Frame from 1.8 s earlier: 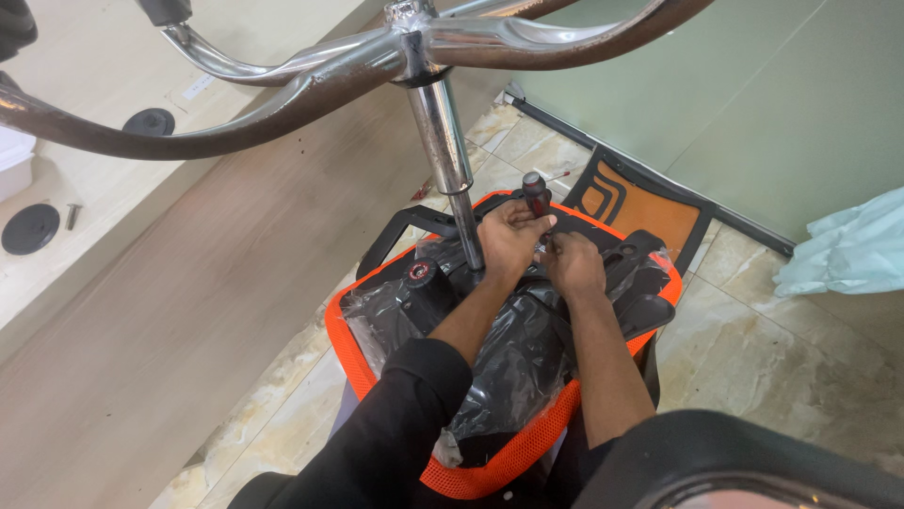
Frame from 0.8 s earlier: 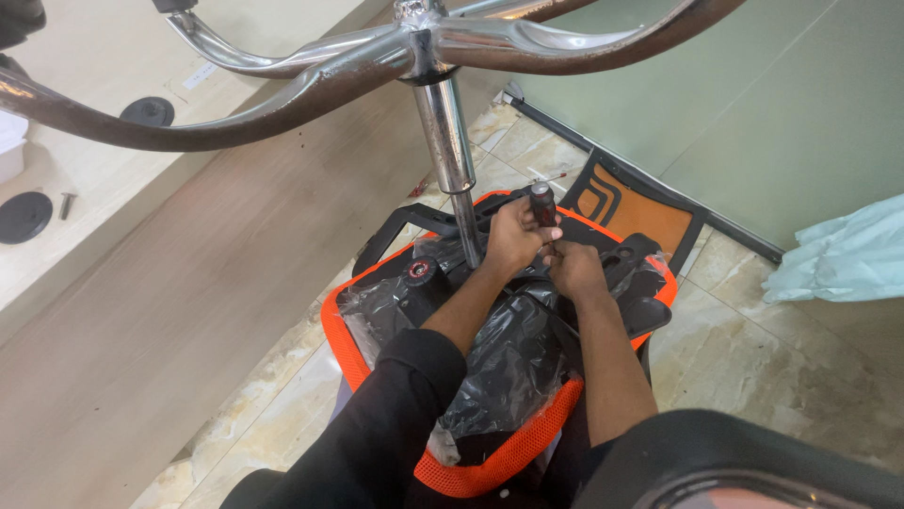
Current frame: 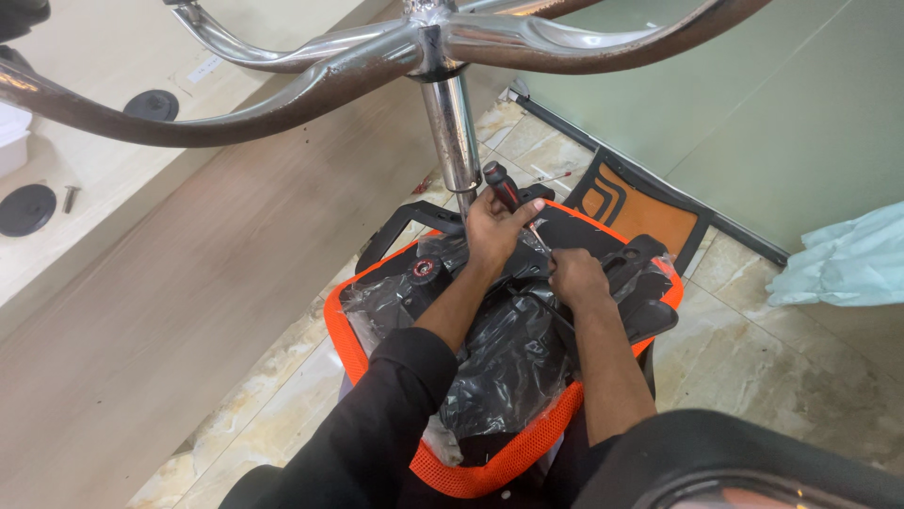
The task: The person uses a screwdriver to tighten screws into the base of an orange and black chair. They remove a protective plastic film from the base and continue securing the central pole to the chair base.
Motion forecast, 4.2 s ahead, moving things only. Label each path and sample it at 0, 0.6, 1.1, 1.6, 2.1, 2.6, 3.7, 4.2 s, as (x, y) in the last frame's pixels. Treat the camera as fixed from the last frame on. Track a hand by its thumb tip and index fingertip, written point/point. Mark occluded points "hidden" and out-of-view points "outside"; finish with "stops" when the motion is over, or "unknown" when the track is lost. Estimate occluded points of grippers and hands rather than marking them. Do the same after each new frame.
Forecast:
red and black screwdriver: (514, 202) (529, 226) (518, 244) (511, 255) (507, 270) (502, 289) (501, 318) (512, 315)
left hand: (539, 203)/(522, 195) (539, 241)/(532, 229) (534, 263)/(519, 253) (526, 271)/(516, 274) (510, 282)/(514, 277) (507, 263)/(517, 260) (104, 204)/(107, 187) (106, 209)/(96, 193)
right hand: (556, 269)/(554, 264) (549, 240)/(549, 234) (531, 250)/(530, 250) (512, 243)/(519, 250) (515, 250)/(517, 264) (522, 252)/(518, 268) (502, 271)/(545, 258) (510, 271)/(553, 261)

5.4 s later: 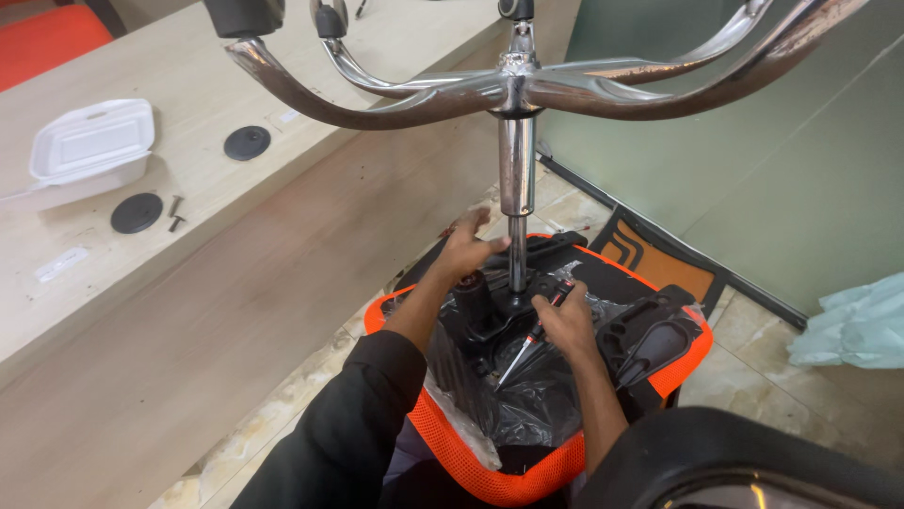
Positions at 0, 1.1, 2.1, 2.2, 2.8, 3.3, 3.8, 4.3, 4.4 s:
red and black screwdriver: (538, 329) (549, 320) (568, 295) (567, 291) (580, 299) (559, 290) (497, 357) stops
orange and black office chair: (531, 351) (513, 359) (537, 348) (539, 350) (533, 346) (527, 349) (526, 340) stops
left hand: (510, 240)/(488, 207) (527, 280)/(523, 282) (471, 286)/(468, 247) (472, 284)/(470, 249) (461, 265)/(441, 270) (442, 291)/(428, 305) (432, 273)/(412, 281) (465, 277)/(476, 263) (467, 278)/(478, 258)
right hand: (537, 298)/(566, 292) (548, 287)/(557, 256) (556, 317)/(579, 299) (556, 317)/(579, 297) (575, 314)/(586, 300) (579, 300)/(589, 285) (487, 329)/(486, 322) (464, 345)/(460, 334) (464, 343)/(460, 333)

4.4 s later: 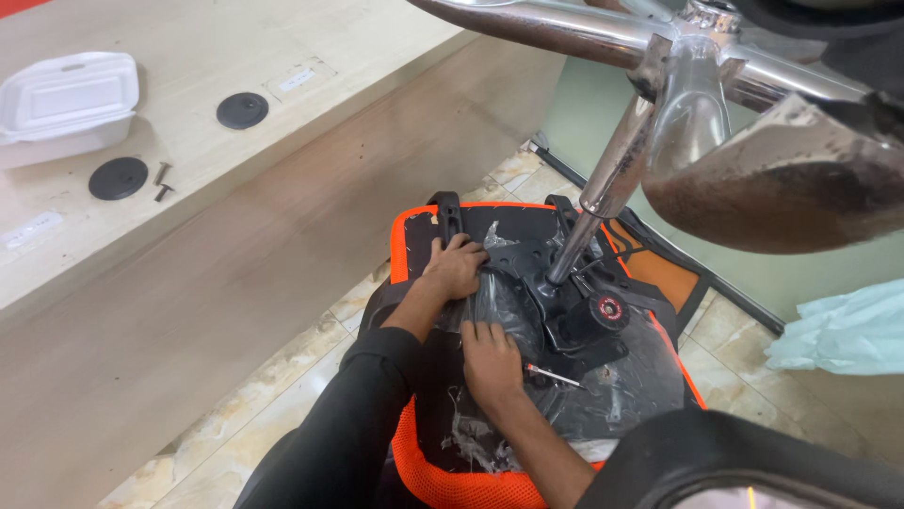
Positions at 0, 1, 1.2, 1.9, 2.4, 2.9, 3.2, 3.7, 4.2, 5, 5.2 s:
red and black screwdriver: (535, 370) (568, 243) (574, 246) (585, 251) (581, 249) (581, 245) (580, 244) (580, 239) (570, 236) (566, 226) (566, 227)
orange and black office chair: (537, 344) (550, 349) (549, 351) (550, 353) (550, 354) (552, 351) (550, 353) (562, 348) (562, 339) stops
left hand: (472, 276)/(482, 255) (515, 288)/(518, 268) (517, 288)/(519, 266) (517, 281)/(520, 266) (516, 288)/(519, 268) (524, 282)/(519, 262) (522, 286)/(517, 262) (517, 293)/(503, 253) (522, 298)/(489, 280) (521, 307)/(491, 283) (518, 309)/(488, 285)
right hand: (472, 347)/(469, 336) (574, 235)/(598, 217) (577, 236)/(604, 220) (587, 237)/(619, 230) (583, 235)/(616, 226) (586, 229)/(618, 228) (588, 226)/(620, 222) (586, 216)/(616, 222) (581, 216)/(605, 213) (577, 219)/(597, 204) (577, 209)/(590, 207)

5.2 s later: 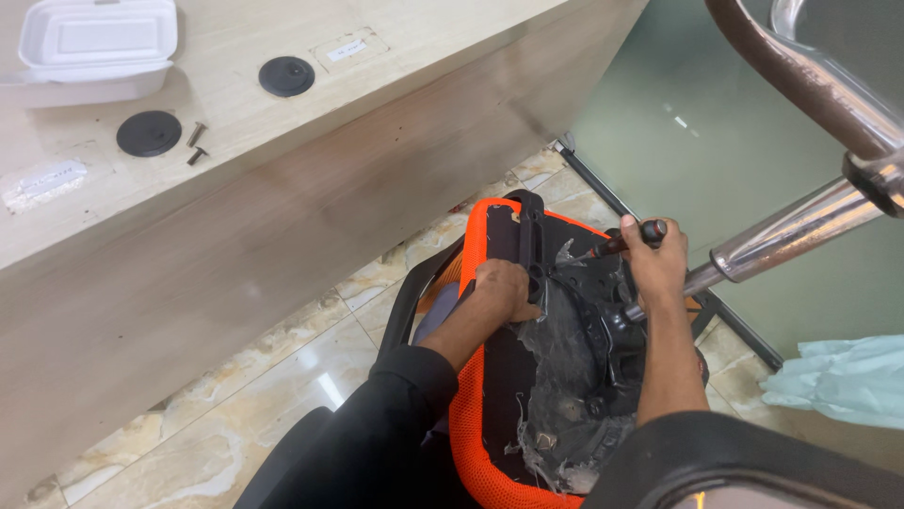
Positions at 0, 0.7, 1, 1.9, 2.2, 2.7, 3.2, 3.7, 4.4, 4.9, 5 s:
red and black screwdriver: (616, 245) (631, 258) (621, 254) (569, 245) (592, 260) (600, 239) (581, 216) (564, 227) (595, 248) (601, 258) (600, 259)
orange and black office chair: (579, 353) (579, 365) (577, 359) (558, 352) (554, 357) (558, 356) (561, 361) (559, 359) (563, 381) stops
left hand: (542, 317)/(513, 286) (544, 320)/(511, 282) (537, 322)/(504, 282) (545, 262)/(535, 234) (545, 264)/(554, 253) (535, 274)/(545, 247) (528, 259)/(532, 244) (523, 266)/(529, 251) (553, 289)/(552, 274) (557, 290)/(561, 276) (557, 287)/(561, 274)
right hand: (625, 224)/(639, 225) (602, 249)/(625, 243) (592, 256)/(623, 249) (535, 266)/(551, 245) (539, 281)/(544, 256) (554, 267)/(582, 250) (552, 301)/(552, 286) (548, 304)/(549, 282) (569, 334)/(572, 313) (569, 326)/(575, 313) (568, 327)/(574, 313)

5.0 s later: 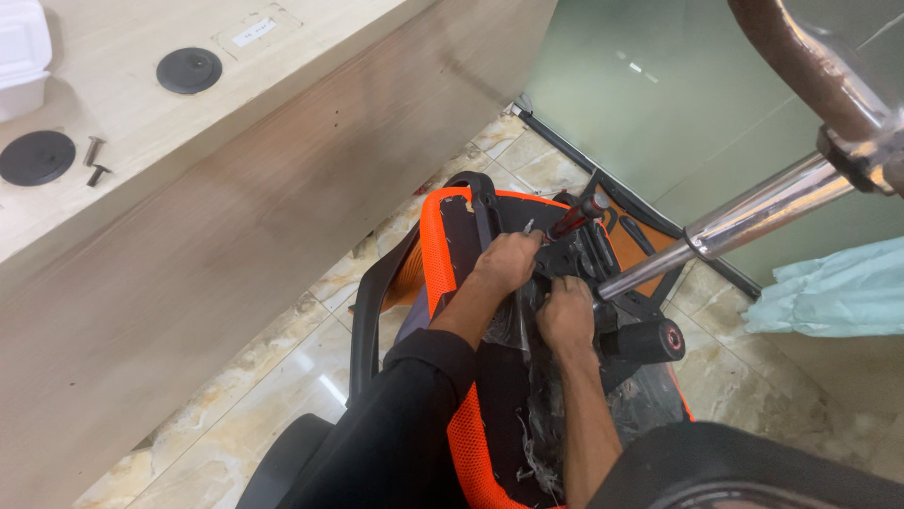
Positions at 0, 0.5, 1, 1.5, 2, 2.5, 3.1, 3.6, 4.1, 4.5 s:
left hand: (529, 258)/(532, 244) (522, 256)/(528, 241) (519, 256)/(531, 237) (521, 262)/(531, 239) (507, 250)/(522, 235) (501, 254)/(513, 249) (507, 257)/(517, 244) (511, 253)/(513, 244) stops
right hand: (547, 296)/(551, 281) (544, 290)/(549, 277) (545, 288)/(549, 273) (541, 261)/(557, 225) (543, 226)/(559, 207) (535, 223)/(557, 215) (537, 224)/(558, 208) (534, 224)/(552, 208) (532, 228)/(557, 214) (531, 229)/(550, 216)

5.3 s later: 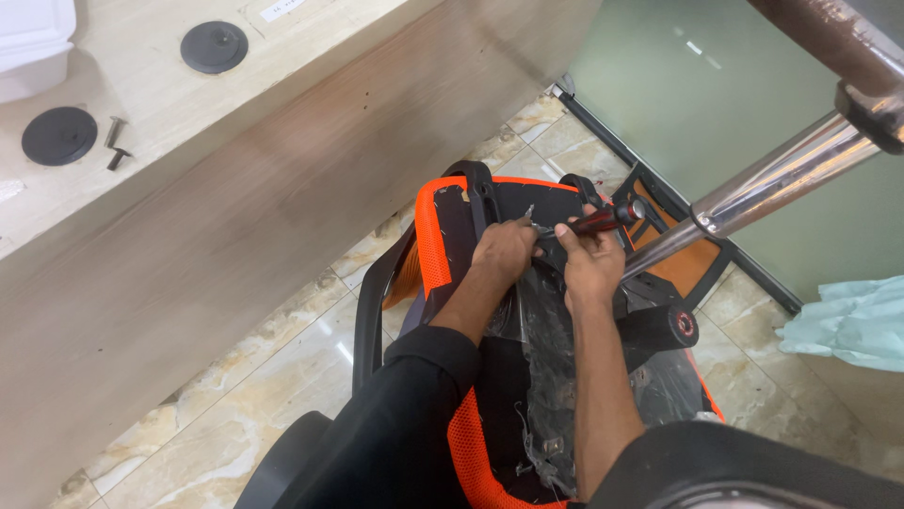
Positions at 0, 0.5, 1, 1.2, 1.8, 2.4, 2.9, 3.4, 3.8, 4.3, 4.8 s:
right hand: (559, 230)/(582, 208) (559, 225)/(587, 205) (558, 224)/(582, 210) (560, 237)/(589, 204) (560, 234)/(591, 208) (567, 240)/(584, 214) (569, 222)/(598, 205) (574, 218)/(595, 207) stops

